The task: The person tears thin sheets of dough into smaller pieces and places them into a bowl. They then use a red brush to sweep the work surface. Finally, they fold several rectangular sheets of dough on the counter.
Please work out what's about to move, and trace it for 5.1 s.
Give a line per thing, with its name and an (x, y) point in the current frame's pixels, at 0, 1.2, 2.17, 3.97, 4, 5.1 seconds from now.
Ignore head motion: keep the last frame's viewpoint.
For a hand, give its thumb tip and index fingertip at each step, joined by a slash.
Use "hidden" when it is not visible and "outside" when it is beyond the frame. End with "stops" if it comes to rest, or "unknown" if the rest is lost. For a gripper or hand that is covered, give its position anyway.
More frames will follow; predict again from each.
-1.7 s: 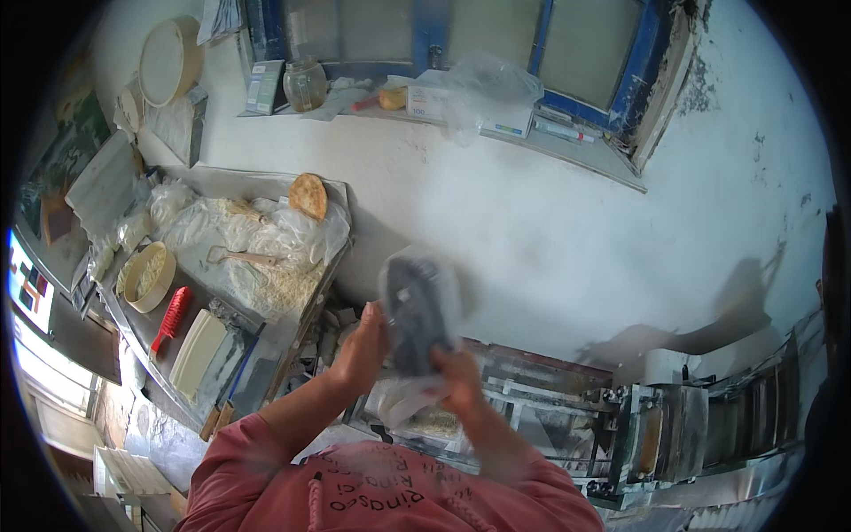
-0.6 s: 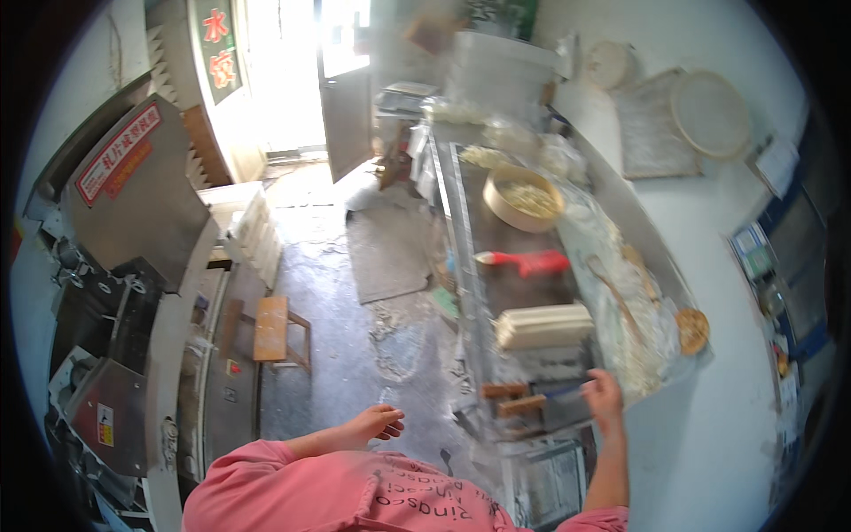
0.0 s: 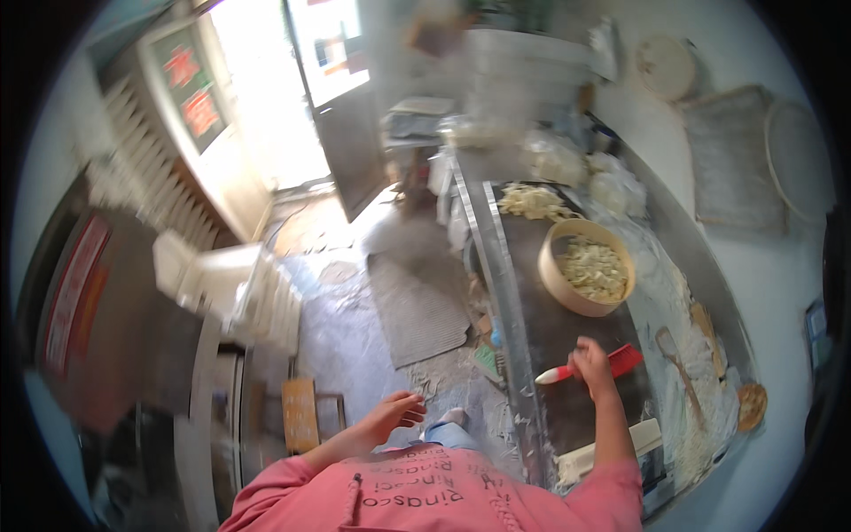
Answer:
round wooden sieve: (586, 267) (624, 292) (608, 321) (573, 275) stops
red hand brush: (593, 366) (593, 366) (593, 366) (627, 385) stops
bunch of dough scraps: (593, 269) (615, 289) (601, 314) (571, 272) (575, 277) (574, 284)
left hand: (415, 397)/(422, 401) (572, 191)/(576, 208) (559, 184)/(556, 192) (541, 243)/(548, 239) (544, 242)/(553, 233) (588, 296)/(599, 293)
right hand: (575, 351)/(576, 343) (632, 335)/(631, 338) (615, 349)/(612, 352) (595, 392)/(614, 397) (597, 379)/(617, 383) (599, 323)/(608, 322)

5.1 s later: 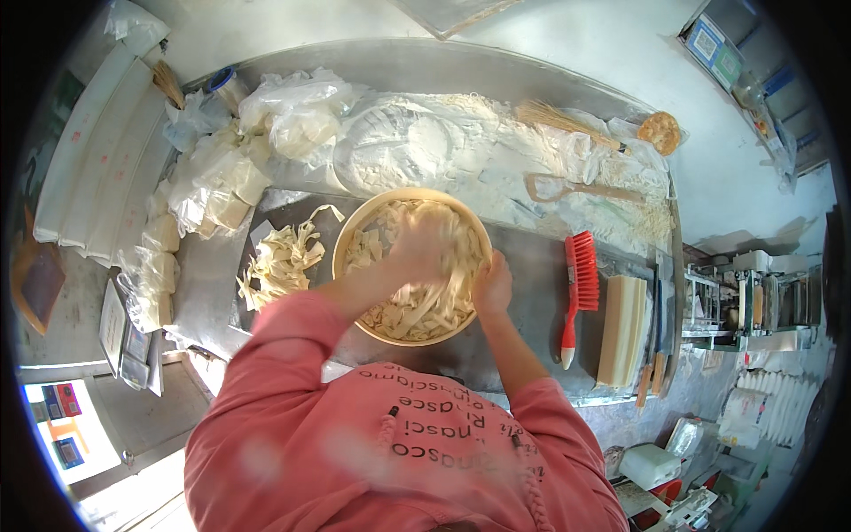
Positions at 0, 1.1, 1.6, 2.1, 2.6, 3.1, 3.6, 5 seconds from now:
thin dough sheet: hidden hidden hidden hidden hidden hidden (398, 271) (420, 294)
bunch of dough scraps: (423, 275) (413, 279) (418, 278) (419, 280) (416, 277) (413, 277) (400, 266) (400, 266)
left hand: (450, 270)/(449, 245) (403, 305)/(405, 272) (405, 301)/(415, 268) (440, 295)/(444, 249) (396, 289)/(385, 276) (389, 279)/(385, 268) (386, 240)/(391, 244) (425, 277)/(423, 286)
right hand: (484, 265)/(488, 252) (477, 267)/(480, 258) (481, 267)/(484, 259) (482, 266)/(488, 255) (439, 353)/(440, 358) (460, 328)/(466, 320) (411, 266)/(410, 259) (422, 285)/(424, 281)

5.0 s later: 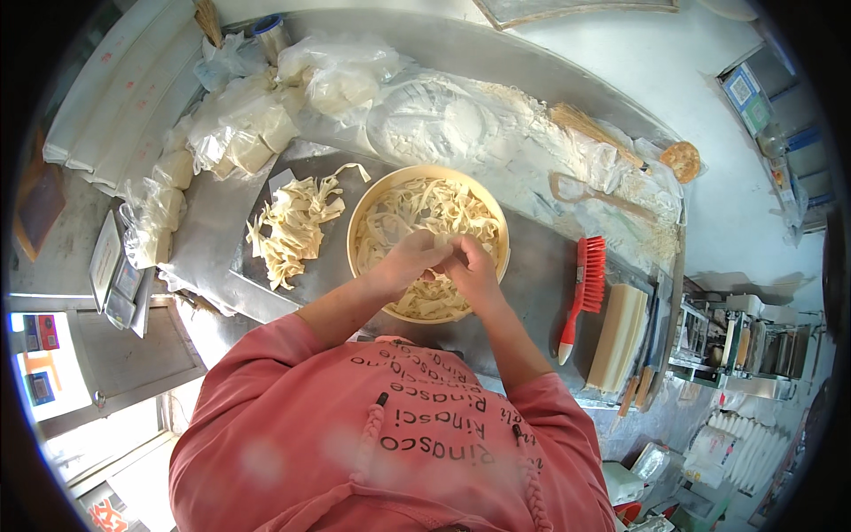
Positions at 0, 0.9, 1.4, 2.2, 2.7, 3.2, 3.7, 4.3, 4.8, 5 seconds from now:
red hand brush: (585, 294) (585, 294) (585, 294) (585, 290) (550, 330) (601, 295) (559, 365) (552, 306) (529, 309) (507, 319)
thin dough sheet: (439, 263) (466, 270) (502, 298) (511, 294) (485, 308) (508, 297) (489, 307) (564, 245) (469, 281) (469, 279)
left hand: (447, 247)/(443, 256) (457, 237)/(463, 240) (519, 283)/(517, 279) (484, 344)/(492, 319) (456, 327)/(463, 306) (477, 348)/(482, 333) (535, 283)/(544, 267) (545, 248)/(543, 236) (437, 317)/(439, 309) (429, 318)/(432, 310)
right hand: (443, 255)/(445, 251) (478, 294)/(480, 291) (529, 293)/(527, 290) (562, 313)/(576, 313) (556, 358)/(557, 327) (593, 303)/(593, 293) (585, 392)/(576, 367) (549, 311)/(545, 297) (541, 318)/(536, 317) (545, 307)/(542, 301)

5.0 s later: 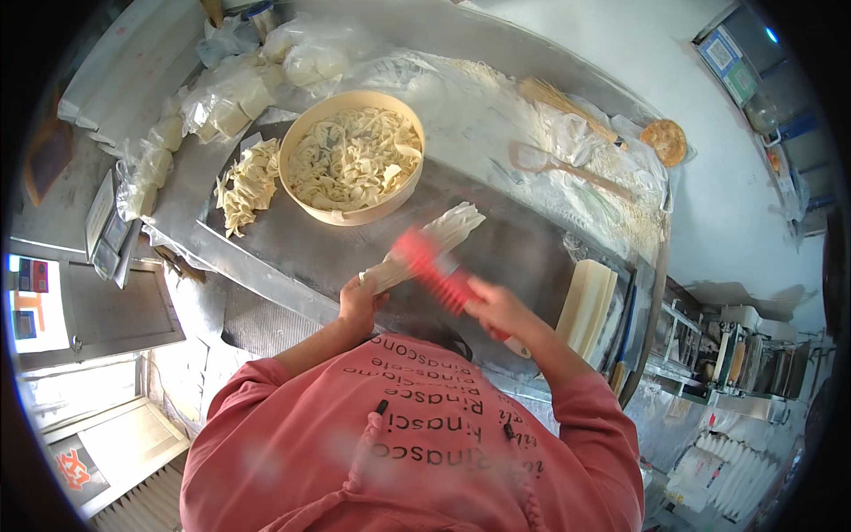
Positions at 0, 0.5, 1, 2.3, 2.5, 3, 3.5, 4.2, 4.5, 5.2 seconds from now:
round wooden sieve: (352, 157) (352, 157) (352, 157) (359, 153) (358, 153) (367, 161) (332, 91) (258, 175) (300, 165) (384, 120)
red hand brush: (445, 281) (452, 279) (448, 298) (450, 300) (427, 309) (370, 297) (473, 153) (429, 246) (520, 217) hidden
thin dough sheet: (423, 246) (465, 184) (447, 249) (354, 147) (354, 147) (362, 153) (324, 79) (250, 175) (291, 163) hidden
bunch of dough scraps: (354, 160) (354, 160) (354, 160) (354, 160) (354, 160) (361, 162) (331, 93) (257, 176) (295, 169) (391, 123)
left hand: (372, 278)/(378, 272) (462, 169)/(461, 173) (399, 314)/(404, 307) (358, 201)/(352, 180) (345, 210)/(348, 206) (310, 184)/(311, 181) (256, 133)/(247, 140) (224, 237)/(217, 242) (257, 223)/(252, 233) (294, 98)/(301, 98)
right hand: (495, 276)/(493, 271) (472, 303)/(471, 292) (519, 277)/(522, 265) (472, 338)/(482, 297) (448, 347)/(449, 303) (395, 335)/(394, 294) (473, 169)/(479, 162) (477, 274)/(477, 266) (519, 252)/(537, 229) (472, 143)/(473, 140)

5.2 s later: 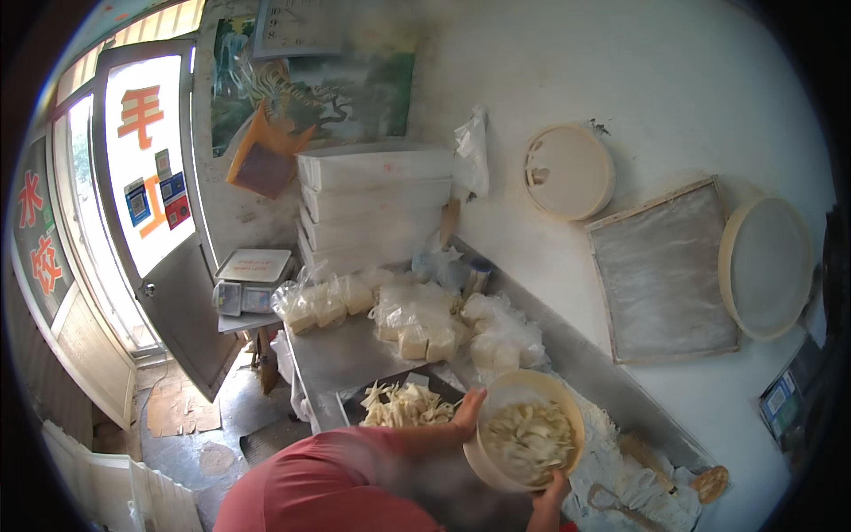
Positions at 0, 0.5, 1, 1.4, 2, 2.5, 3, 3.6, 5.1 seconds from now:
round wooden sieve: (524, 431) (564, 473) (530, 465) (551, 488) (541, 490) (522, 468) (554, 496) (548, 500) (522, 492)
thin dough sheet: hidden hidden (557, 457) (560, 455) (544, 474) (534, 495) (537, 481) (541, 465) (525, 474)
bunch of dough scraps: (529, 439) (559, 464) (542, 460) (555, 481) (551, 480) (542, 470) (551, 491) (536, 497) (520, 491)
left hand: (484, 384)/(483, 380) (478, 368)/(477, 372) (483, 389)/(492, 397) (467, 378)/(478, 386) (464, 373)/(467, 383) (474, 395)/(478, 398) (456, 366)/(459, 382) (447, 377)/(447, 387) (460, 399)/(462, 401)
right hand: (573, 477)/(573, 472) (585, 493)/(582, 487) (567, 498)/(564, 496) (579, 507)/(574, 504) (569, 506)/(579, 500) (561, 508)/(561, 504) (579, 526)/(573, 523) (569, 531)/(567, 526) (562, 531)/(566, 526)

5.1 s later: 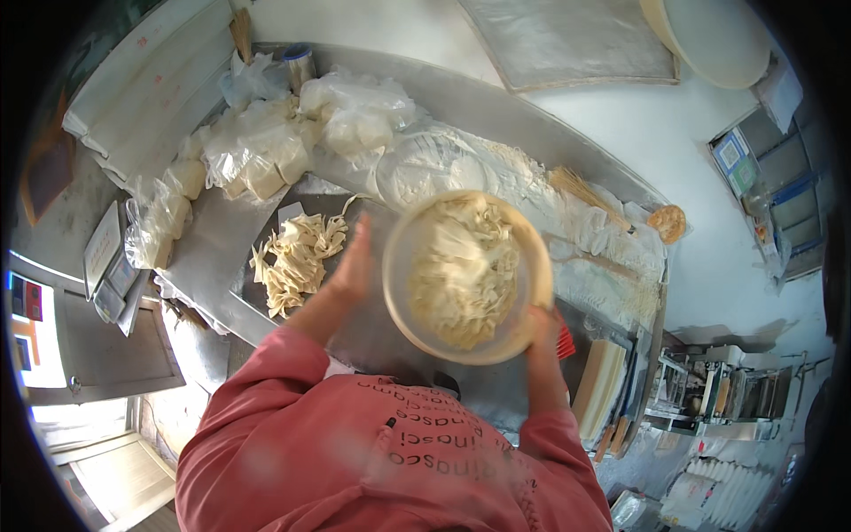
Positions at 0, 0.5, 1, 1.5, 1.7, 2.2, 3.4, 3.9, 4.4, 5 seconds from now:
round wooden sieve: (467, 277) (467, 267) (488, 292) (372, 284) (302, 252) (255, 283) (489, 272) (442, 260) (501, 287) (496, 282)
red hand brush: (564, 339) (564, 339) (564, 339) (564, 341) (549, 328) (447, 267) (591, 321) stops
thin dough sheet: (459, 253) (483, 253) (477, 236) (364, 246) hidden hidden hidden hidden (490, 259) (486, 270)
bunch of dough scraps: (464, 274) (484, 281) (479, 288) (383, 285) (316, 249) (263, 281) (476, 274) (467, 270) (485, 284) (483, 279)
left hand: (335, 215)/(342, 212) (308, 196)/(326, 204) (347, 217)/(355, 222) (302, 322)/(322, 309) (252, 322)/(267, 304) (231, 361)/(239, 342) (333, 257)/(347, 252) (325, 222)/(341, 217) (297, 208)/(305, 208) (315, 212)/(330, 211)
right hand: (533, 307)/(533, 297) (535, 305)/(535, 296) (540, 316)/(540, 302) (547, 371)/(563, 368) (519, 366)/(527, 368) (459, 285)/(460, 294) (544, 278)/(537, 273) (524, 287)/(522, 287) (540, 306)/(535, 306) (540, 309)/(537, 306)

